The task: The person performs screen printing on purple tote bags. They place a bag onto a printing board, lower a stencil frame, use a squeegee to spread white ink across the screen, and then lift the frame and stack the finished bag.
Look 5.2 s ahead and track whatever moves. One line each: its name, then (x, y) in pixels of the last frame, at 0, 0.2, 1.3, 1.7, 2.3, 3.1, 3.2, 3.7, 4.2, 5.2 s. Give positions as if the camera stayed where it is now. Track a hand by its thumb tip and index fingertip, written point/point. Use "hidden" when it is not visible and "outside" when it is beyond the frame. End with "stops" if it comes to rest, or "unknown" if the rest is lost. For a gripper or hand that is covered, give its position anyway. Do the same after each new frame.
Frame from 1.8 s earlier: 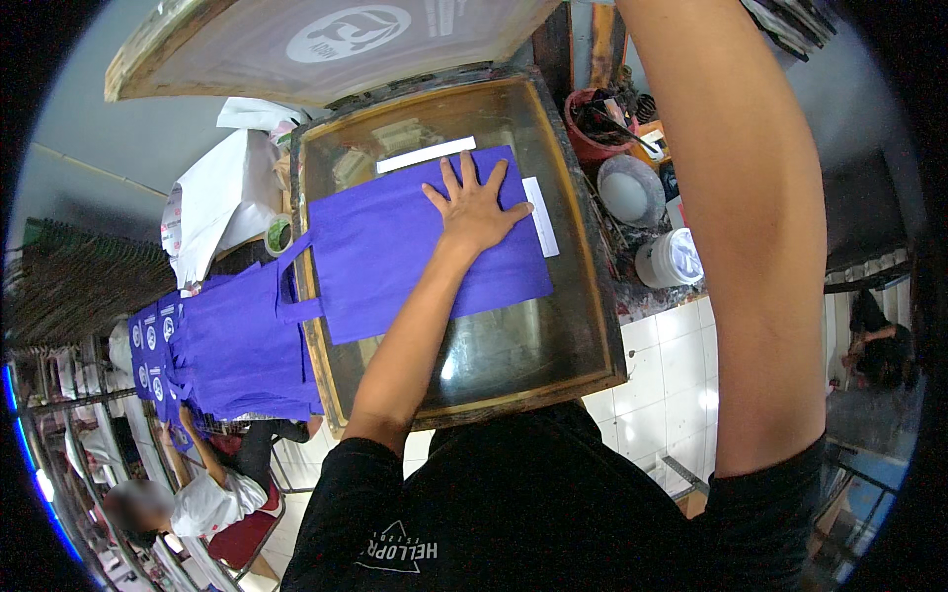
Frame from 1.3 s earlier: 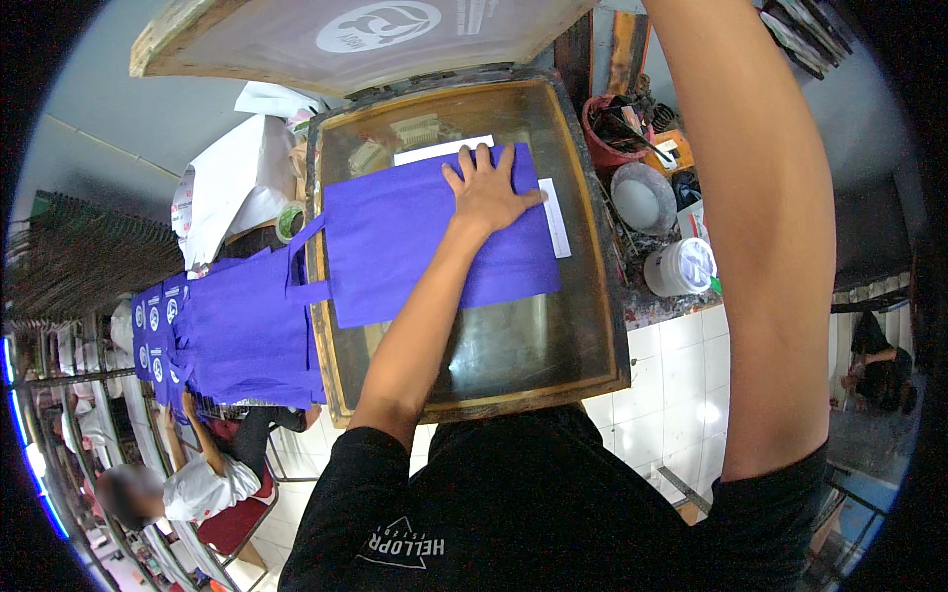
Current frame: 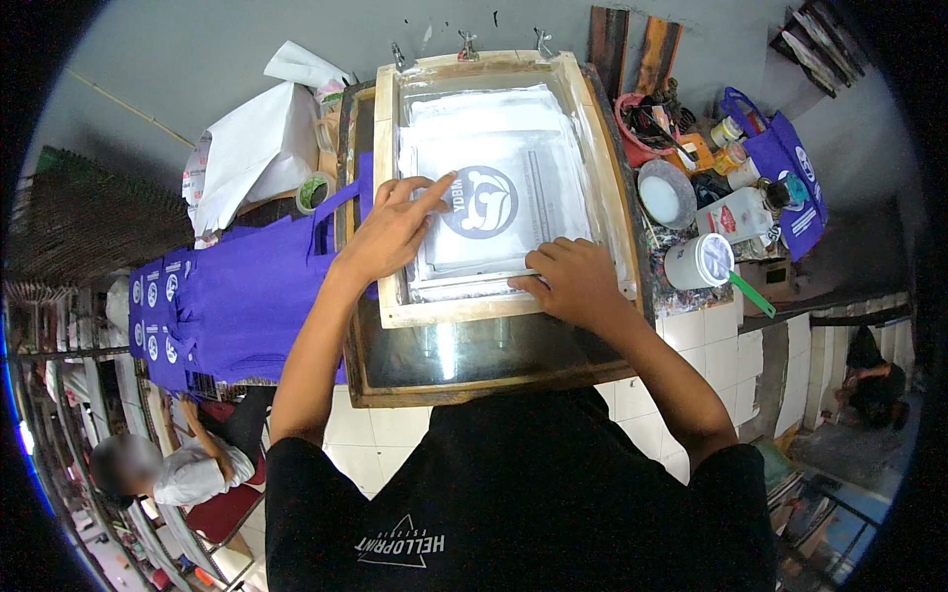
squeegee: (489, 281) (490, 285) (491, 285) (489, 285) (488, 285) (488, 286) (487, 286) (494, 246) (480, 244) (477, 126)
left hand: (426, 224)/(453, 174) (431, 224)/(463, 184) (436, 226)/(461, 194) (440, 199)/(461, 170) (472, 201)/(501, 171) (494, 223)/(521, 213) (492, 224)/(520, 214) (345, 258)/(332, 218) (377, 314)/(363, 306) (440, 129)/(430, 123)
right hand: (516, 284)/(538, 272) (519, 285)/(539, 275) (520, 286)/(538, 275) (519, 287)/(537, 274) (518, 286)/(539, 277) (520, 290)/(538, 277) (519, 290)/(538, 278) (527, 258)/(553, 247) (506, 249)/(530, 231) (502, 130)/(537, 120)

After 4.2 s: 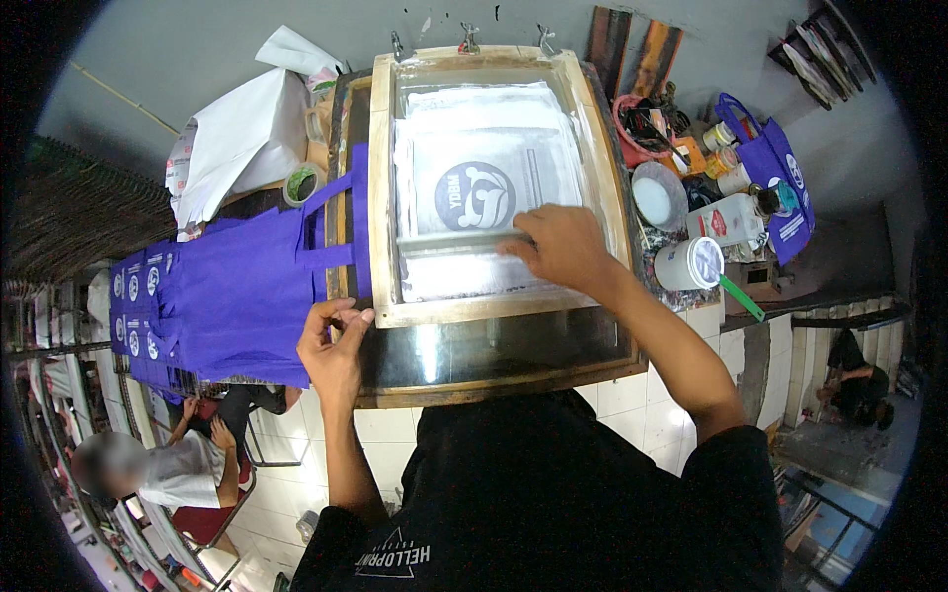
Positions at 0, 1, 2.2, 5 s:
wooden screen printing frame: (489, 184) (489, 184) (494, 184) outside
squeegee: (474, 243) (473, 121) (493, 275) hidden
left hand: (367, 313)/(351, 305) (436, 123)/(426, 116) (424, 325)/(369, 266) (545, 220)/(521, 168)
right hand: (501, 248)/(525, 231) (499, 127)/(534, 118) (542, 282)/(555, 263) unknown

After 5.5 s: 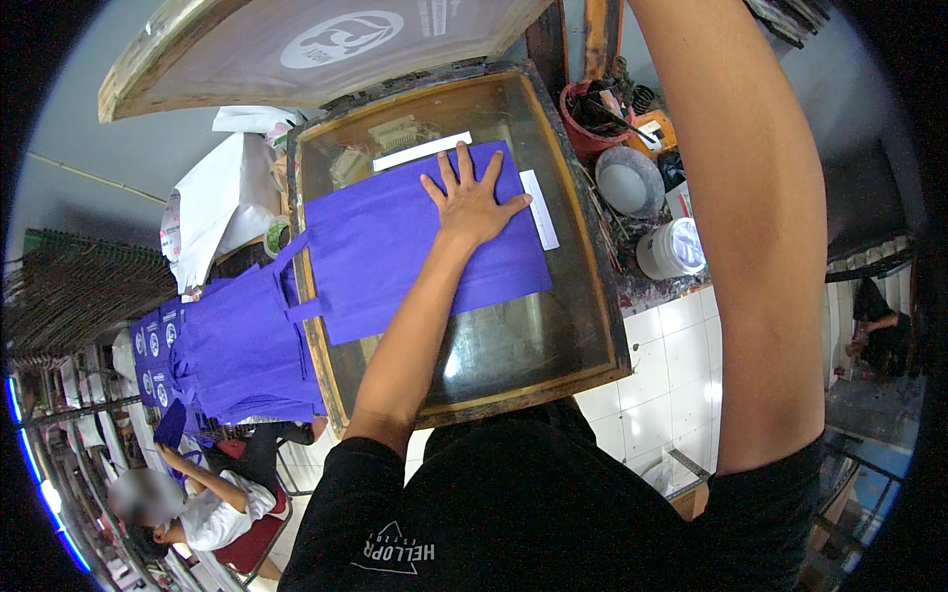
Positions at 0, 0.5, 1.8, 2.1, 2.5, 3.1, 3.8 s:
wooden screen printing frame: (326, 46) (323, 48) (428, 209) (428, 209) (428, 209) (428, 209) (430, 218)
squeegee: hidden hidden (409, 165) (401, 118) (398, 149) (424, 229) (443, 311)
purple tote bag: (425, 244) (424, 240) (301, 252) stops
left hand: (529, 200)/(495, 153) (527, 185)/(489, 141) (446, 354)/(456, 362) (428, 359)/(452, 353) (369, 164)/(359, 146) (390, 242)/(384, 232) (400, 358)/(335, 308)

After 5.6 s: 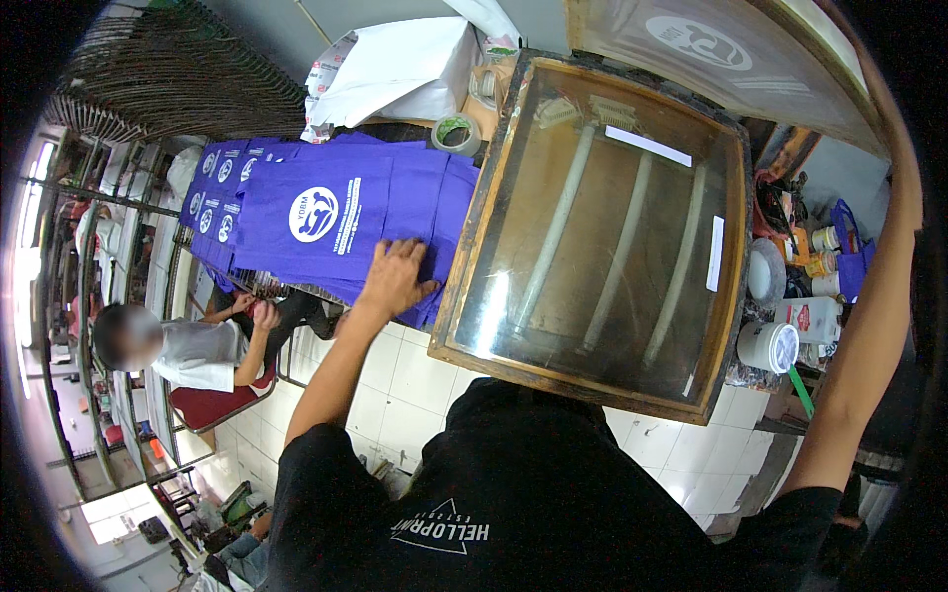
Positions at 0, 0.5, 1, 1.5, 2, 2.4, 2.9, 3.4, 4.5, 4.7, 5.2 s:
wooden screen printing frame: hidden hidden (730, 55) (752, 55) (739, 92) (726, 122) (709, 157) (630, 203) stops
squeegee: hidden hidden hidden hidden hidden hidden (754, 86) (633, 105) (614, 237) (638, 176) (636, 94)
purple tote bag: (318, 216) (282, 231) hidden hidden hidden hidden hidden hidden hidden hidden hidden
purple tote bag: hidden (411, 231) (472, 210) (561, 236) (587, 222) (563, 209) (518, 186) stops
left hand: (430, 279)/(419, 246) (379, 245)/(368, 222) (559, 275)/(563, 255) (668, 250)/(659, 193) (699, 238)/(684, 181) unknown

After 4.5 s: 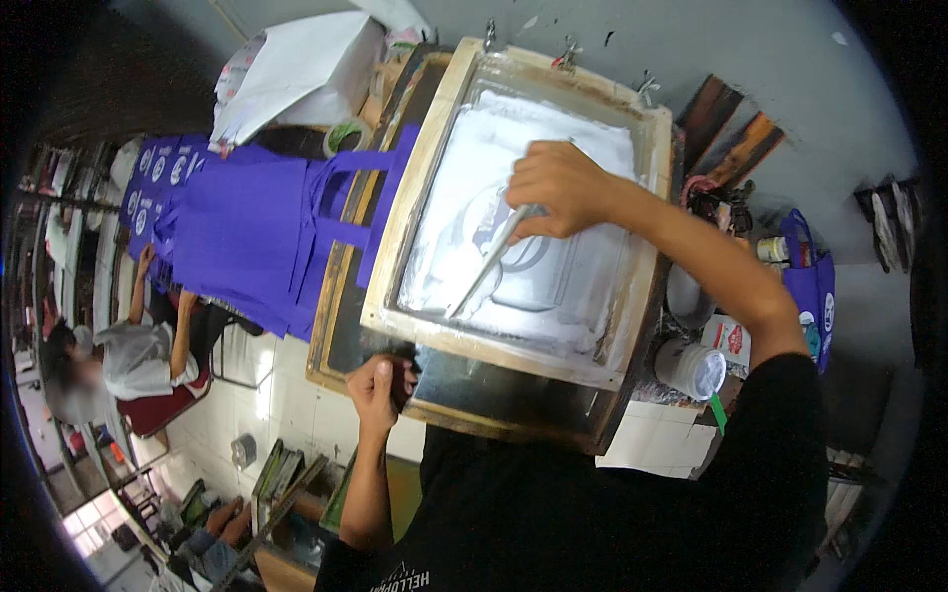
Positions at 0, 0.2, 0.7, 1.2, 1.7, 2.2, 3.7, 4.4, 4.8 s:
squeegee: (489, 263) (526, 192) (546, 92) (587, 143) (613, 255) (579, 243) (486, 319) (541, 124) (544, 114)
left hand: (382, 358)/(406, 366) (382, 359)/(408, 365) (365, 353)/(399, 360) (396, 359)/(406, 367) (387, 354)/(399, 362) (380, 344)/(401, 361) (361, 318)/(387, 335) (347, 296)/(366, 308) (503, 100)/(506, 69)
right hand: (518, 239)/(524, 208) (580, 197)/(578, 179) (581, 106)/(593, 99) (594, 170)/(622, 183) (624, 275)/(643, 296) (579, 253)/(599, 280) (521, 339)/(537, 330) (572, 145)/(585, 137) (577, 135)/(600, 130)

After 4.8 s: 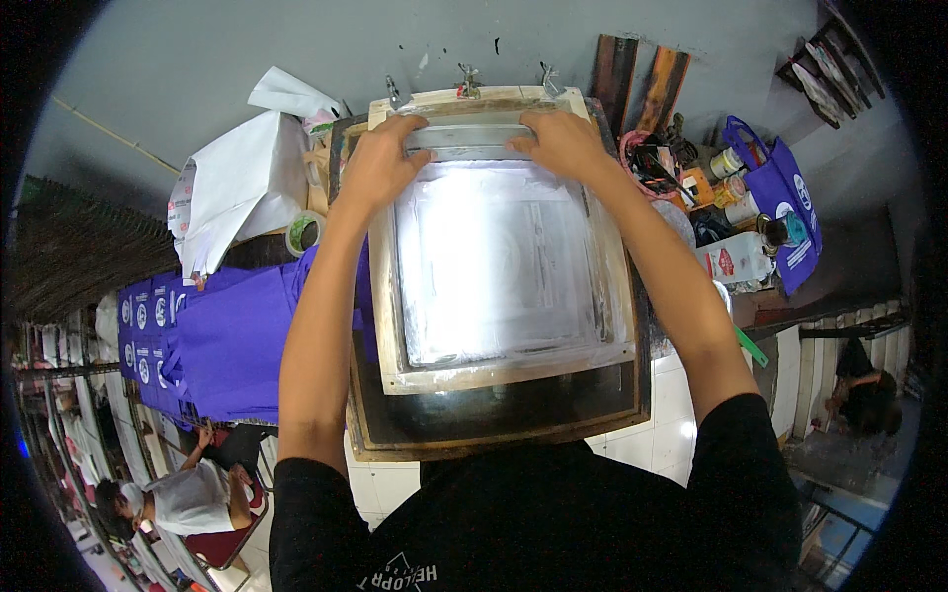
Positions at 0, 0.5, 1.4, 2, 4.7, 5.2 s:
wooden screen printing frame: (493, 237) (493, 237) (493, 237) (492, 213) hidden hidden
squeegee: (471, 142) (477, 172) (503, 337) (512, 297) hidden hidden
purple tote bag: hidden hidden hidden hidden (454, 302) (471, 268)
left hand: (430, 145)/(422, 116) (439, 180)/(422, 166) (444, 354)/(444, 340) (434, 365)/(313, 314) (562, 272)/(542, 221) (580, 251)/(552, 191)
right hand: (507, 148)/(526, 134) (510, 180)/(539, 166) (538, 343)/(561, 327) (599, 301)/(624, 282) unknown

